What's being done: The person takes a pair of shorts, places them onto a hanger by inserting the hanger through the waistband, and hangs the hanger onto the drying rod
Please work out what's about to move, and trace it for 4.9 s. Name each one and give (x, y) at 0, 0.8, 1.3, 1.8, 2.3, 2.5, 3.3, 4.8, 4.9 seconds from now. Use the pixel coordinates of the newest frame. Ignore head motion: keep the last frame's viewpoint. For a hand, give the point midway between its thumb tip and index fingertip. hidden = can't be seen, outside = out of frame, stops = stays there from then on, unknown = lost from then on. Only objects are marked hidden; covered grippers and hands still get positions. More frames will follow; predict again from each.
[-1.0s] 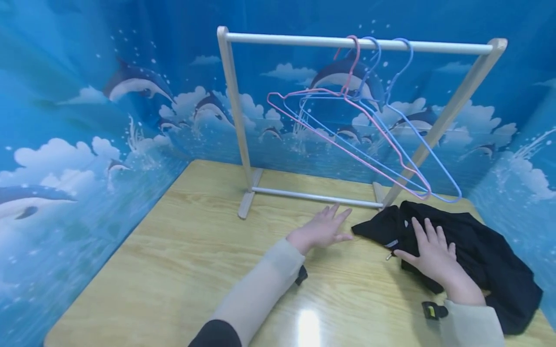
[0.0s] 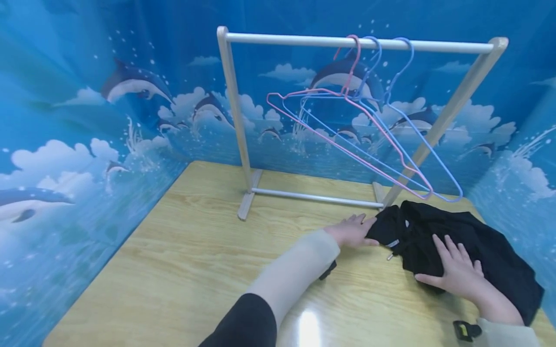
black garment: (465, 236) (463, 245) (463, 244) (461, 246) (456, 250) (450, 250) (437, 256) (432, 255) (432, 254)
left hand: (378, 230) (384, 237) (379, 243) (369, 251) (348, 258) (344, 259) (349, 252) (392, 240) (391, 238)
right hand: (424, 252) (419, 260) (428, 257) (426, 255) (408, 261) (400, 263) (386, 270) (382, 275) (384, 276)

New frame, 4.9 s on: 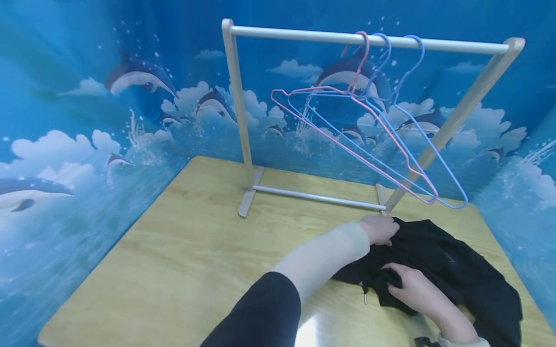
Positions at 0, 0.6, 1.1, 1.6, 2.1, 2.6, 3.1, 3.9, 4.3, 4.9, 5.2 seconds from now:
black garment: (436, 260) (425, 253) (398, 254) (383, 249) (371, 246) (357, 246) (360, 249) stops
left hand: (393, 241) (376, 228) (350, 220) (321, 215) (290, 217) (274, 218) (286, 218) (291, 247) (296, 237) (299, 244) (299, 238)
right hand: (385, 279) (400, 272) (408, 256) (403, 242) (394, 229) (383, 218) (388, 226) (392, 227) stops

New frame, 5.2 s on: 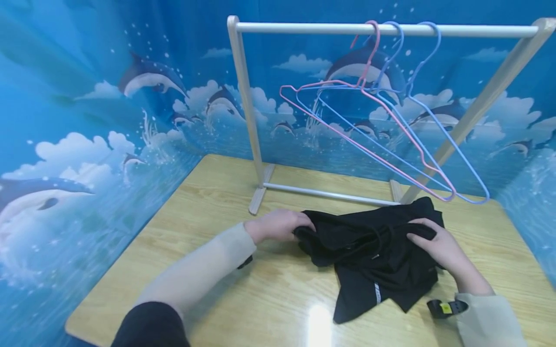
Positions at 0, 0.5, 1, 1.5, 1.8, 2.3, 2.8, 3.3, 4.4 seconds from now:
pink hanger: (366, 119) (366, 119) (366, 119) (366, 119) (366, 119) (366, 119) (366, 119) (366, 119) (352, 116)
left hand: (309, 236) (306, 222) (309, 212) (310, 212) (311, 213) (311, 213) stops
right hand: (408, 228) (412, 230) (413, 229) (415, 221) (433, 215) (490, 200) (448, 167) (401, 155) (387, 147)

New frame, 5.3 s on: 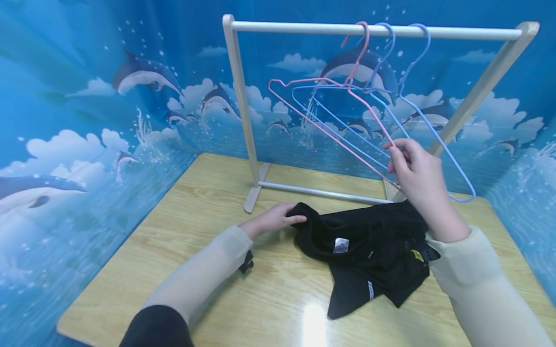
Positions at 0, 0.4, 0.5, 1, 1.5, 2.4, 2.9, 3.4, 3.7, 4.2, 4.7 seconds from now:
pink hanger: (345, 116) (344, 114) (345, 112) (352, 99) (352, 111) (357, 148) (376, 169) (381, 188) (393, 190) (412, 205) (414, 213)
right hand: (386, 146) (388, 143) (389, 142) (399, 138) (402, 148) (412, 188) (432, 210) (449, 227) (468, 230) (503, 236) (514, 239)

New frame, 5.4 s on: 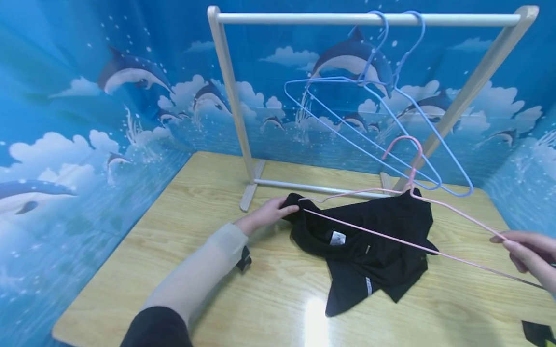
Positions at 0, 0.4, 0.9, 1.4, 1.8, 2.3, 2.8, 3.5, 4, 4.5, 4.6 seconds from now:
black garment: (366, 245) (366, 245) (366, 245) (364, 244) (364, 244) (361, 243) (358, 242) (355, 238) (353, 241) (347, 238) (343, 238)
pink hanger: (407, 216) (409, 217) (393, 221) (380, 215) (369, 213) (372, 211) (361, 211) (384, 206) (387, 204) (347, 206) (344, 206)
left hand: (298, 208) (299, 207) (299, 205) (297, 201) (303, 199) (305, 195) (309, 193) (307, 174) (310, 178) (314, 184) (316, 184)
right hand: (505, 236) (512, 233) (491, 234) (474, 226) (460, 225) (460, 227) (443, 225) (477, 226) (487, 228) (429, 232) (424, 232)

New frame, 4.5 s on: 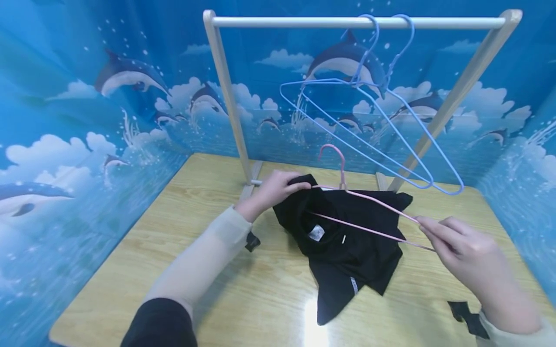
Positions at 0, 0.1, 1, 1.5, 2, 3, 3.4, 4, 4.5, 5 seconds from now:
black garment: (342, 237) (339, 237) (318, 240) (316, 242) (316, 240) (316, 241) (316, 240) (316, 241) (318, 240) (319, 236)
pink hanger: (341, 205) (339, 205) (329, 207) (321, 209) (308, 206) (302, 205) (303, 206) (303, 206) (301, 202) (294, 192)
left hand: (310, 184) (312, 184) (319, 194) (312, 197) (297, 195) (294, 192) (293, 193) (295, 193) (290, 187) (285, 179)
right hand: (421, 229) (416, 229) (396, 229) (393, 231) (407, 227) (381, 208) (346, 199) (329, 202) (341, 210) (366, 210)

